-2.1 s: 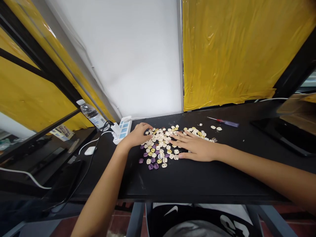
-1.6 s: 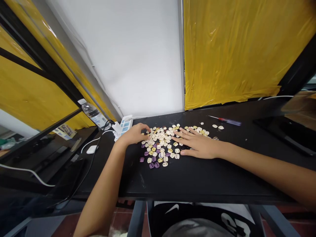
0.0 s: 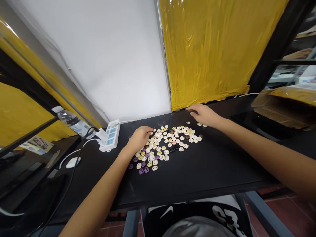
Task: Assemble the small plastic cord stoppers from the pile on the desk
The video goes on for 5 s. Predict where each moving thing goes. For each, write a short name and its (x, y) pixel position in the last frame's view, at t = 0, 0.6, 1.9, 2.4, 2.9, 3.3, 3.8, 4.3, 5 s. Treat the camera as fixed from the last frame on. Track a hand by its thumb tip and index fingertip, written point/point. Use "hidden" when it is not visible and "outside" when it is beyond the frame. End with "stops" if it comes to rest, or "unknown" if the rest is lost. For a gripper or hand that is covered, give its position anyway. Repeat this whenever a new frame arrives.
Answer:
small pale pink cord stopper: (188, 122) (188, 122) (188, 121) (190, 121) (190, 121) hidden hidden hidden (166, 137)
left hand: (150, 132)/(155, 132) (147, 132)/(153, 132) (150, 137)/(157, 137) (152, 144)/(153, 144) (153, 149)/(155, 148) (155, 142)/(153, 143) (159, 134)/(153, 134) (165, 142)/(168, 142) (173, 138)/(168, 142)
right hand: (189, 114)/(183, 112) (191, 119)/(187, 120) (189, 122)/(186, 124) (190, 121)/(189, 124) (192, 122)/(188, 123) (190, 122)/(188, 124) (190, 124)/(186, 123) (174, 131)/(174, 136) (169, 136)/(169, 140)

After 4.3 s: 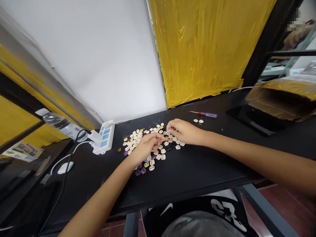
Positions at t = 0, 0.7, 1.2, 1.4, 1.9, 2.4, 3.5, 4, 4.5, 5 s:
left hand: (161, 141)/(164, 141) (168, 137)/(164, 141) (166, 136)/(160, 141) (165, 136)/(161, 140) (163, 132)/(157, 138) (163, 132)/(156, 137) (163, 133)/(158, 138) (164, 135)/(159, 139) stops
right hand: (170, 129)/(169, 134) (164, 135)/(165, 139) (163, 137)/(163, 140) (162, 136)/(161, 138) (165, 136)/(160, 138) (165, 140)/(162, 143) (163, 137)/(162, 139) (163, 137)/(165, 138) stops

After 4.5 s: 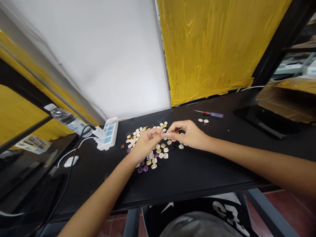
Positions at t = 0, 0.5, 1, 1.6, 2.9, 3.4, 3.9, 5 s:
small white cord stopper: hidden (163, 135) (162, 133) (164, 135) (160, 134) (156, 128) (160, 131) (163, 132)
left hand: (167, 134)/(163, 139) (168, 134)/(165, 138) (167, 130)/(164, 136) (166, 135)/(164, 138) (161, 137)/(163, 136) (162, 128)/(159, 125) (165, 131)/(163, 127) (168, 132)/(165, 129)
right hand: (167, 135)/(168, 137) (166, 136)/(167, 136) (165, 135)/(167, 132) (165, 138)/(168, 134) (168, 135)/(176, 137) (165, 131)/(169, 133) stops

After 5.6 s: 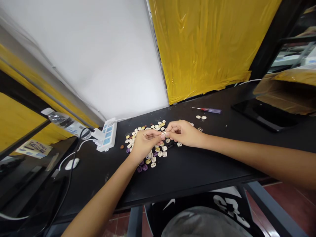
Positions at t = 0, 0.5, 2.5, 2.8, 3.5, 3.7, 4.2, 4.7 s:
left hand: (169, 138)/(165, 136) (167, 135)/(166, 135) (160, 133)/(161, 135) (163, 135)/(163, 135) (160, 131)/(161, 130) (161, 133)/(161, 132) (165, 135)/(164, 135) (165, 135)/(164, 135)

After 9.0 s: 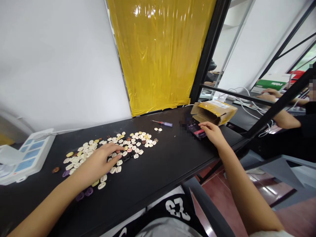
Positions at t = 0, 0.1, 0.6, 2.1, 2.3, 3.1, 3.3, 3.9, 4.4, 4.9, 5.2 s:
pile of small plastic cord stoppers: (114, 157) (114, 157) (114, 157) (114, 157) (114, 157) (112, 157) (117, 154) (121, 154) (123, 147) (134, 140) (121, 144)
left hand: (122, 154)/(124, 151) (122, 153)/(124, 152) (122, 153)/(124, 153) (118, 155)/(124, 155) (119, 156)/(124, 156) (87, 172)/(76, 153) (103, 161)/(91, 147) (122, 167)/(114, 143) (138, 164)/(135, 144) (139, 145)/(134, 129) (109, 152)/(101, 131)
right hand: (201, 127)/(198, 126) (201, 127)/(198, 126) (200, 127)/(197, 126) (190, 133)/(196, 124) unknown

